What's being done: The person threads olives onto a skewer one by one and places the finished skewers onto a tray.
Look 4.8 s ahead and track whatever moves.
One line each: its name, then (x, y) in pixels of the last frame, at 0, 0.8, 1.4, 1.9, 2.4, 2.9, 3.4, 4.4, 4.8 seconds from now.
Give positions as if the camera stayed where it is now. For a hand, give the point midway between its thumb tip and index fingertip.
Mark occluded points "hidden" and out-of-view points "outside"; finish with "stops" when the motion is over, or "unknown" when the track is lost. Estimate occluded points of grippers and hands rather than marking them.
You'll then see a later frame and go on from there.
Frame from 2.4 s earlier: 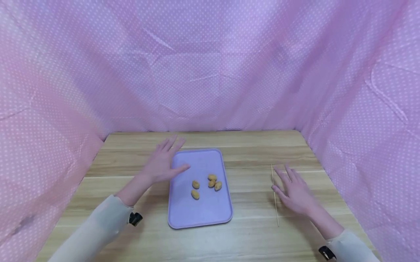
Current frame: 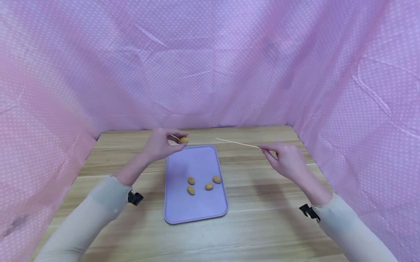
thin wooden skewer: (247, 145) (222, 141) (218, 142) (211, 143) (209, 143) (206, 143) (204, 142) (208, 138) (225, 133)
yellow olive: (183, 140) (186, 138) (191, 140) (194, 142) (201, 141) (208, 141) (215, 140) (221, 138) (235, 137)
left hand: (185, 142) (185, 139) (189, 142) (193, 144) (201, 143) (209, 143) (215, 142) (222, 139) (206, 132)
right hand: (261, 149) (241, 143) (237, 144) (231, 145) (227, 144) (223, 144) (221, 144) (227, 143) (243, 138)

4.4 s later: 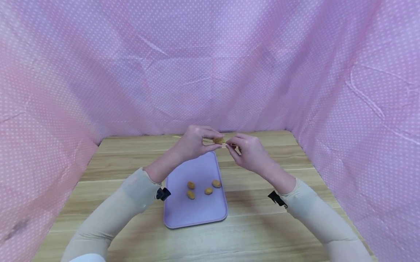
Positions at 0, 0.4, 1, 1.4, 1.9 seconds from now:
thin wooden skewer: (207, 141) (223, 136) (241, 133) (243, 136) (241, 142)
yellow olive: (219, 140) (233, 140) (250, 138) (253, 141) (251, 147)
yellow olive: (191, 186) (191, 186) (191, 186) (191, 186) (191, 173)
left hand: (221, 142) (205, 135) (190, 173) (191, 187) (191, 175)
right hand: (225, 146) (241, 142) (259, 139) (261, 143) (260, 148)

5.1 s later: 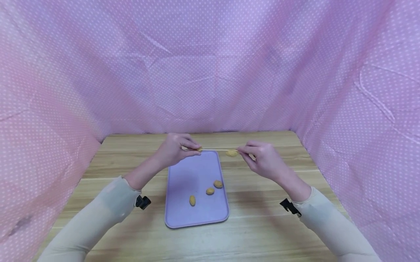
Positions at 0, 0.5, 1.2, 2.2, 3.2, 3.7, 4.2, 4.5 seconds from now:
thin wooden skewer: (218, 150) (216, 149) (213, 150) (210, 150) (212, 147) (232, 140) (235, 142) (235, 144)
yellow olive: (232, 153) (230, 152) (226, 153) (224, 154) (227, 150) (243, 146) (246, 146) (246, 148)
yellow olive: (199, 149) (204, 150) (207, 150) (212, 151) (217, 147) (235, 142) (237, 143) (238, 144)
left hand: (199, 152) (204, 151) (208, 152) (213, 152) (215, 148) (218, 166) (220, 185) (220, 187)
right hand: (238, 153) (236, 152) (232, 153) (228, 153) (233, 151) (250, 145) (253, 147) (253, 149)

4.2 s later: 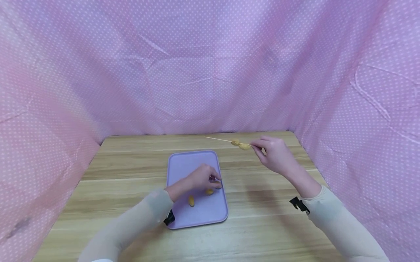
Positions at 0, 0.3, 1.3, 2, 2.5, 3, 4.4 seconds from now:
thin wooden skewer: (233, 142) (234, 144) (224, 148) (223, 149) (223, 151) (226, 146) (219, 147)
yellow olive: (244, 146) (245, 148) (240, 154) (239, 154) (238, 155) (242, 150) (235, 151)
yellow olive: (236, 143) (236, 144) (230, 150) (229, 151) (229, 152) (231, 148) (224, 149)
yellow olive: (217, 184) (218, 184) (187, 144) (189, 146) (191, 150) (183, 146) (191, 147)
left hand: (219, 185) (219, 187) (188, 147) (190, 148) (190, 151) (183, 149) (189, 149)
right hand: (251, 147) (251, 149) (247, 154) (246, 154) (244, 154) (247, 150) (240, 151)

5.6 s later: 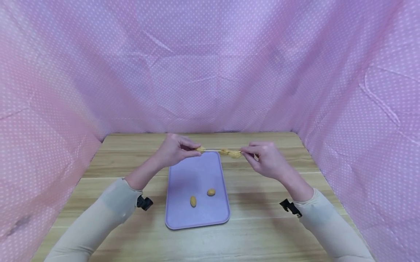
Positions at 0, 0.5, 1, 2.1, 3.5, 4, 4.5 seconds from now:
thin wooden skewer: (219, 151) (216, 151) (213, 151) (240, 147) (234, 149) (231, 150) (228, 150)
yellow olive: (235, 154) (231, 155) (228, 155) (252, 151) (249, 154) (246, 155) (243, 155)
yellow olive: (224, 152) (221, 153) (218, 153) (242, 148) (238, 151) (235, 152) (233, 152)
yellow olive: (200, 149) (203, 150) (205, 150) (232, 144) (227, 148) (223, 149) (221, 150)
yellow olive: (211, 192) (211, 192) (211, 192) (211, 192) (197, 145) (198, 148) (201, 149)
left hand: (199, 152) (202, 152) (204, 152) (215, 192) (197, 148) (199, 150) (201, 151)
right hand: (240, 154) (236, 154) (233, 155) (259, 152) (256, 154) (251, 155) (249, 155)

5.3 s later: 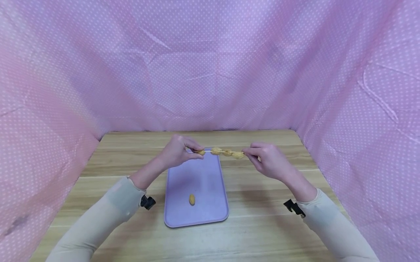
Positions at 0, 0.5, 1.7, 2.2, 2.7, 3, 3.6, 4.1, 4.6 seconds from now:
thin wooden skewer: (223, 151) (220, 152) (239, 145) (238, 147) (231, 146) (228, 145) (228, 148) (224, 148) (223, 148)
yellow olive: (238, 155) (235, 156) (253, 149) (253, 153) (246, 151) (244, 151) (244, 152) (239, 153) (239, 153)
yellow olive: (227, 153) (224, 154) (242, 146) (242, 149) (235, 148) (233, 148) (233, 150) (228, 150) (228, 151)
yellow olive: (216, 151) (213, 151) (232, 143) (232, 146) (224, 145) (222, 144) (222, 147) (217, 148) (217, 149)
yellow olive: (201, 152) (203, 152) (222, 143) (221, 146) (213, 145) (210, 145) (210, 148) (205, 149) (205, 150)
yellow olive: (192, 199) (192, 199) (192, 200) (192, 175) (188, 140) (191, 141) (193, 144) (195, 145) (196, 146)
left hand: (202, 154) (204, 154) (193, 199) (192, 179) (186, 143) (188, 142) (190, 145) (194, 146) (194, 148)
right hand: (243, 155) (240, 156) (260, 150) (260, 153) (252, 151) (250, 151) (249, 153) (245, 153) (244, 154)

